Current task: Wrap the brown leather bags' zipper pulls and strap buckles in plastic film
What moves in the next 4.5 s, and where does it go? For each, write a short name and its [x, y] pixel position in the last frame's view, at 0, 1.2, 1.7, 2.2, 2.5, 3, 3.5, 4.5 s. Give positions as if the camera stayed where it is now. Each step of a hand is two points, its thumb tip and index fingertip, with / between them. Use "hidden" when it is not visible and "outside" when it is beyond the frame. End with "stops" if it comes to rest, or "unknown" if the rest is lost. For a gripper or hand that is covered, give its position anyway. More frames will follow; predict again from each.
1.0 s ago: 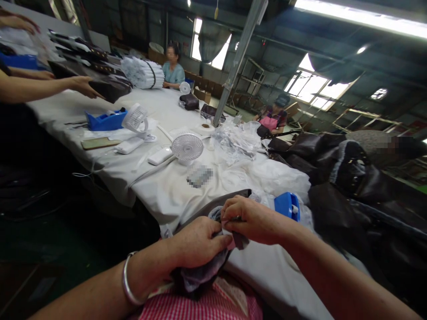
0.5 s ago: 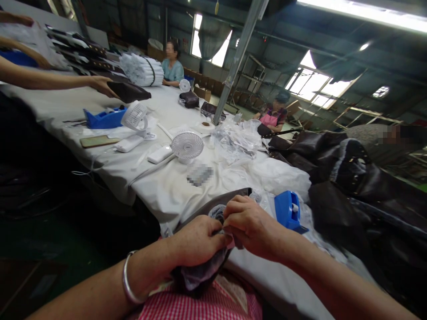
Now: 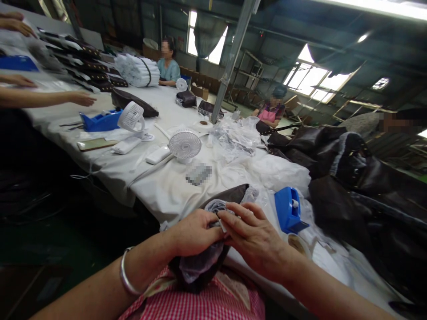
brown leather bag with coiled wrapped strap: [207, 238] [241, 226] [241, 229] [240, 232] [228, 238] [220, 231] [218, 228] [218, 226]
piece of clear tape: hidden hidden hidden hidden [283, 229] [240, 228] stops
left hand: [227, 231]/[226, 237] [235, 214]/[222, 228] unknown

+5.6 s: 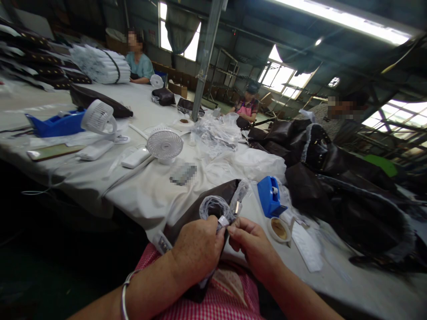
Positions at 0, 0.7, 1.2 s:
brown leather bag with coiled wrapped strap: [204, 220] [213, 233] [216, 227]
left hand: [221, 228]/[217, 234] [218, 216]/[211, 230] [227, 213]/[222, 227]
right hand: [228, 228]/[234, 239] [221, 217]/[228, 231] [226, 219]/[223, 228]

